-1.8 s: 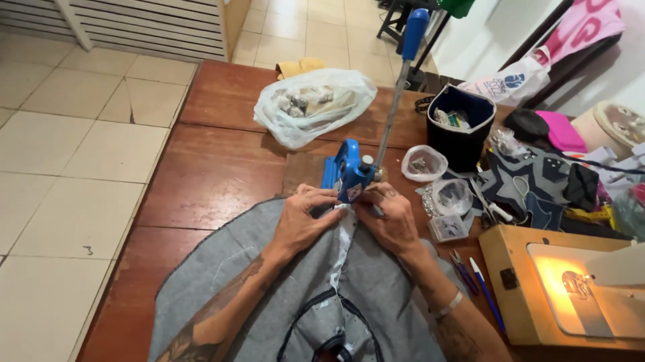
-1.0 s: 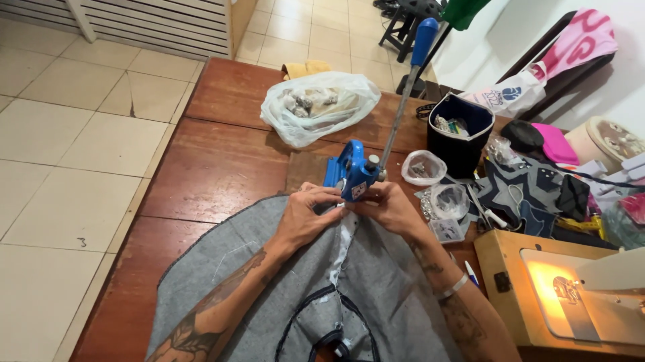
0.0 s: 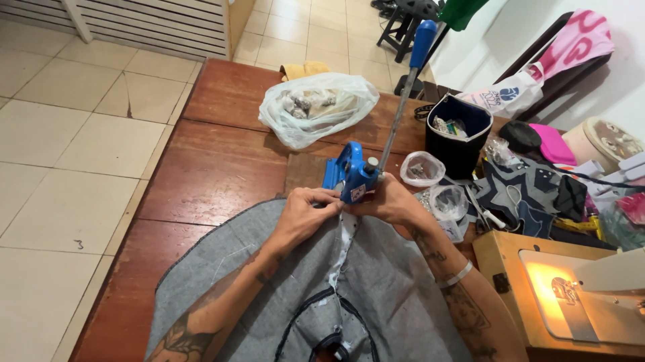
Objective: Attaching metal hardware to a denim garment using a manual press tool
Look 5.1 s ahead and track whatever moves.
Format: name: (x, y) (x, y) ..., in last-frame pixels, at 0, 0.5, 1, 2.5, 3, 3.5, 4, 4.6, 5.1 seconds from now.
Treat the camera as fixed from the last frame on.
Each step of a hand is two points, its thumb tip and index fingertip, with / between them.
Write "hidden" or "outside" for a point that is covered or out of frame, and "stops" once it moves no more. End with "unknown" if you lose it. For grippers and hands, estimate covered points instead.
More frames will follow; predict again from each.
blue-handled press lever: (408, 87) (408, 87) (408, 87) (389, 260) (364, 286) (366, 284) (403, 96) (401, 90) (401, 90)
left hand: (341, 205)/(344, 205) (342, 212)/(343, 205) (344, 215)/(346, 205) (338, 214)/(339, 207) (338, 213)/(337, 208) (338, 214)/(338, 206) (340, 220)/(341, 206) (327, 192)/(324, 187) (325, 187)/(326, 187)
right hand: (346, 213)/(345, 193) (339, 212)/(344, 201) (348, 214)/(349, 203) (389, 302)/(380, 303) outside/(343, 334) outside/(349, 336) (432, 53)/(417, 53) (351, 198)/(346, 185) (348, 189)/(345, 179)

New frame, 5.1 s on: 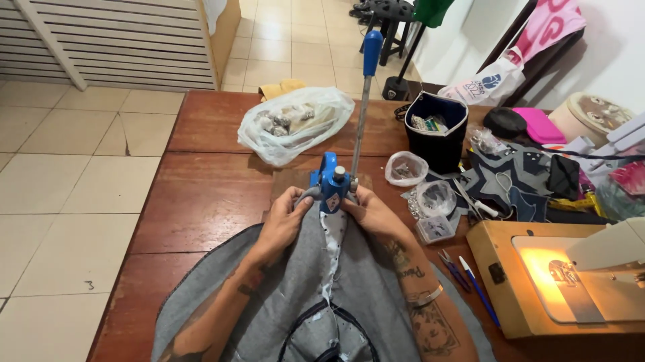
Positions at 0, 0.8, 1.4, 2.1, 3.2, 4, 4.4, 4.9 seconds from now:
gray denim garment: (319, 292) (313, 317) (315, 317) (314, 317) (315, 319) (318, 319) (316, 322) (321, 313)
small clear plastic bag of metal fasteners: (434, 198) (434, 198) (420, 190) (421, 190) (422, 204) (432, 201) stops
left hand: (308, 199)/(310, 199) (310, 267)/(305, 263) (308, 263)/(304, 260) (309, 262)/(304, 260) (309, 260)/(304, 260) (308, 263)/(304, 261) (312, 242)/(312, 236) (332, 234)/(325, 233)
right hand: (329, 198)/(326, 189) (354, 249)/(352, 243) (415, 190)/(421, 177) (428, 195)/(429, 194) (415, 193)/(425, 173) (319, 231)/(330, 205) (343, 246)/(338, 235) (348, 227)/(345, 225)

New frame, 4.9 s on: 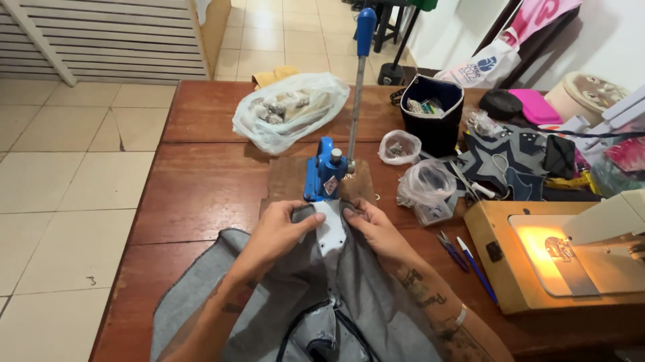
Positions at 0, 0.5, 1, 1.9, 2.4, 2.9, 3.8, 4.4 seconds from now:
gray denim garment: (319, 296) (315, 294) (315, 296) (314, 290) (308, 281) (307, 281) (310, 285) (312, 283)
left hand: (327, 217)/(320, 217) (324, 218)/(317, 214) (322, 217)/(316, 216) (312, 200)/(308, 222) (308, 179)/(302, 200) (309, 183)/(302, 200) (313, 189)/(305, 194) (319, 200)/(325, 198)
right hand: (342, 211)/(340, 209) (329, 208)/(326, 208) (319, 235)/(333, 219) (331, 204)/(325, 219) (331, 187)/(329, 203) (332, 190)/(341, 208) stops

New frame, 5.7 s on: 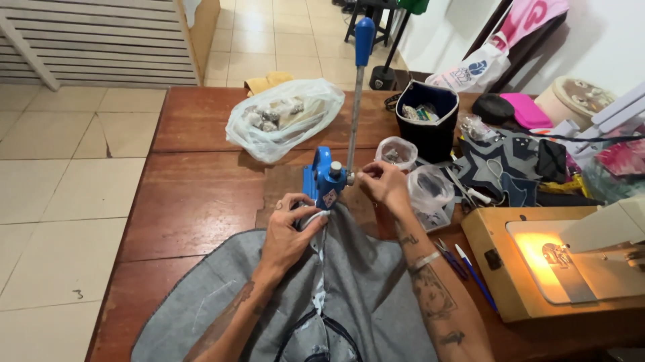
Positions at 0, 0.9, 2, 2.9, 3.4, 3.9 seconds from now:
left hand: (325, 218)/(323, 212) (322, 216)/(320, 209) (324, 218)/(321, 206) (323, 216)/(321, 205) (327, 224)/(322, 207) (318, 101)/(316, 76)
right hand: (359, 174)/(364, 167) (365, 169)/(366, 168) (309, 219)/(309, 206) (315, 217)/(321, 210) (318, 218)/(329, 213) (315, 215)/(330, 209)

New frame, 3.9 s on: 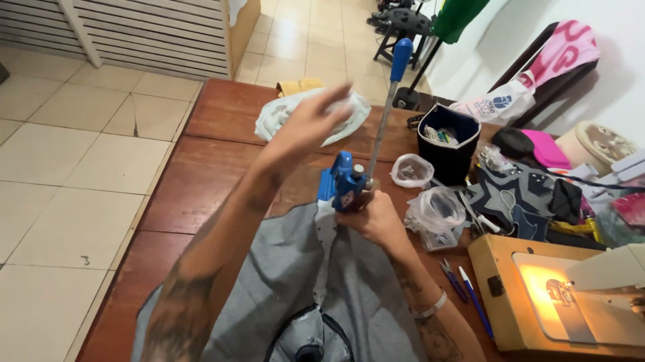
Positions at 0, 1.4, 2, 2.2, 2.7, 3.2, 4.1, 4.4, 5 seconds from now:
gray denim garment: (310, 293) (314, 294) (324, 293) (319, 291) (317, 288) (316, 304) (312, 317) stops
blue-handled press lever: (389, 101) (363, 268) (413, 102) (389, 96) stops
small clear plastic bag of metal fasteners: (436, 210) (436, 210) (436, 210) (436, 210) (436, 210) (436, 210) (421, 211) (423, 212) (435, 204)
left hand: (353, 110)/(353, 87) (373, 322)/(376, 341) (447, 61)/(464, 41) (403, 60)/(396, 43) (315, 214)/(311, 217) (319, 241)/(317, 243) (318, 254)/(316, 253) stops
right hand: (330, 216)/(345, 213) (344, 219)/(347, 214) (358, 210)/(347, 202) (352, 211)/(345, 193) (342, 199)/(340, 189) (350, 238)/(344, 241) (430, 212)/(425, 211) (438, 207)/(435, 209) (365, 205)/(380, 168)

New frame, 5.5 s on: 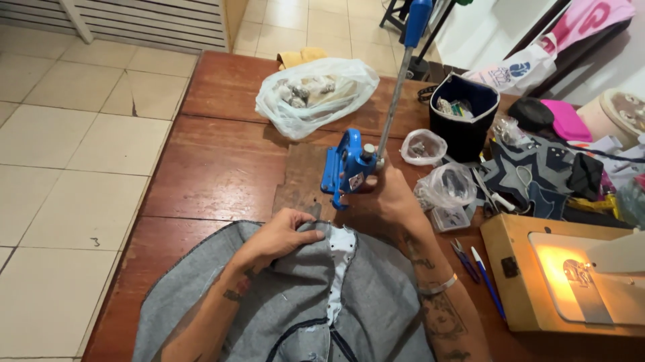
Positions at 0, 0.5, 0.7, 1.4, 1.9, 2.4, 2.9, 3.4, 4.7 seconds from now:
gray denim garment: (321, 301) (321, 294) (322, 291) (326, 274) (327, 272) (324, 272) (326, 272) (326, 272) (323, 280)
left hand: (329, 239)/(324, 240) (332, 223)/(333, 218) (331, 210)/(331, 212) (333, 178)/(331, 184) (334, 178)/(333, 184) (333, 179)/(332, 186) (334, 181)/(332, 186) (335, 184)/(334, 187) (342, 206)/(344, 196)
right hand: (333, 208)/(357, 159) (356, 216)/(358, 220) (343, 208)/(355, 215) (347, 191)/(356, 198) (343, 194)/(352, 193) (345, 191)/(356, 196) (343, 196)/(355, 198) (342, 199)/(351, 194) (339, 202)/(346, 195)

